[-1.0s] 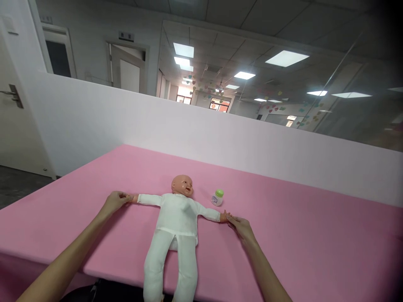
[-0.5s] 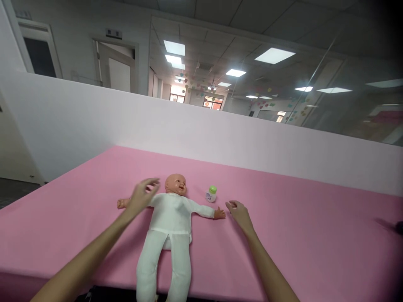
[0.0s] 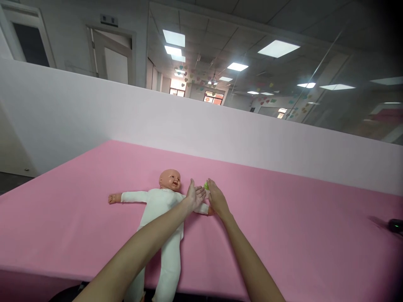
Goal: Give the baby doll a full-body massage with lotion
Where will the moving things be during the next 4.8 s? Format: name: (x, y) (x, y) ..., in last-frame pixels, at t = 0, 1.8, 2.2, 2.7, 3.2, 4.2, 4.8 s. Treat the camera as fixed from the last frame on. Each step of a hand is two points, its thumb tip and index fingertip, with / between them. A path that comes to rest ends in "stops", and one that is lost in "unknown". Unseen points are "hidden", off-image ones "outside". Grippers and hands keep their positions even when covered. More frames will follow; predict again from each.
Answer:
left hand: (192, 179)/(202, 185) (167, 202)/(178, 191) (170, 216)/(167, 198) (160, 205)/(155, 192) (171, 226)/(171, 201) (158, 223)/(161, 204) (169, 201)/(165, 188)
right hand: (211, 193)/(205, 181) (167, 205)/(171, 185) (164, 220)/(163, 198) (172, 208)/(180, 196) (161, 222)/(162, 201) (170, 222)/(174, 205) (171, 203)/(175, 192)

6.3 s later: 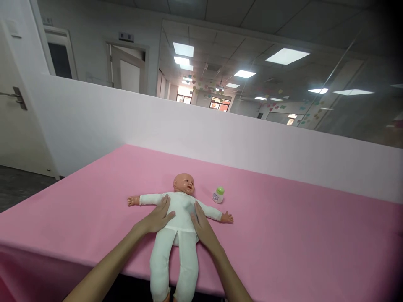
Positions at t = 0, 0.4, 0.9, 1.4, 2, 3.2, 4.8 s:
left hand: (175, 212)/(170, 198) (184, 240)/(185, 213) (186, 209)/(182, 194) (177, 213)/(172, 199) (207, 184)/(216, 190) (180, 194)/(193, 188) unknown
right hand: (192, 213)/(195, 202) (184, 227)/(182, 211) (184, 209)/(186, 196) (205, 216)/(201, 211) (221, 199)/(218, 189) (179, 213)/(184, 191) (232, 206)/(229, 209)

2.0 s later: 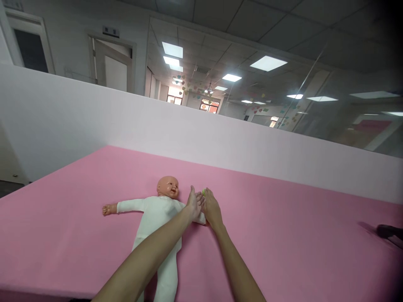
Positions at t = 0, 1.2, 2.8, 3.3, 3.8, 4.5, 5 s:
left hand: (192, 186)/(201, 191) (160, 198)/(175, 191) unknown
right hand: (205, 200)/(203, 190) (156, 220)/(164, 195) (215, 208)/(213, 211) (166, 199)/(163, 201) (184, 188)/(185, 191) (200, 192)/(199, 197) (162, 197)/(165, 201)

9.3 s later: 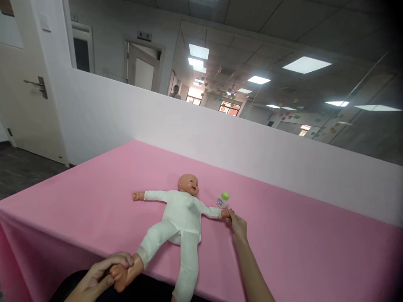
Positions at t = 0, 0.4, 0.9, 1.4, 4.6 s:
left hand: (115, 272)/(125, 265) (155, 232)/(163, 230) (145, 240)/(154, 238) (127, 245)/(138, 240) (163, 179)/(159, 176)
right hand: (227, 207)/(228, 215) (210, 192)/(209, 197) (220, 196)/(220, 204) (222, 198)/(220, 205) unknown

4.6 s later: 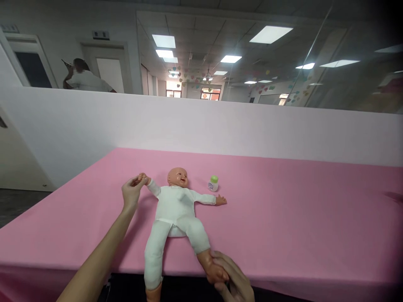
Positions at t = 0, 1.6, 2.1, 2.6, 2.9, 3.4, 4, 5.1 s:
left hand: (147, 179)/(144, 178) (176, 191)/(177, 191) (142, 182)/(140, 183) (154, 181)/(151, 180) (176, 193)/(176, 195) (136, 184)/(133, 186) (172, 191)/(171, 191) (163, 187)/(161, 186)

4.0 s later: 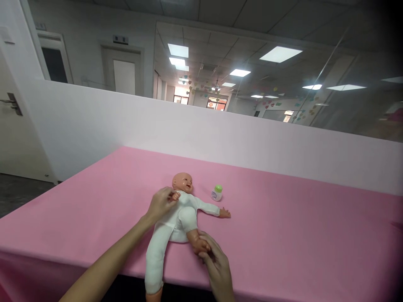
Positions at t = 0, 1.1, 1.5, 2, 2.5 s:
left hand: (177, 196)/(176, 196) (169, 191)/(167, 190) (178, 201)/(178, 202) (139, 189)/(137, 190) (175, 200)/(176, 200)
right hand: (202, 248)/(199, 236) (208, 261)/(204, 247) (191, 237)/(189, 226) unknown

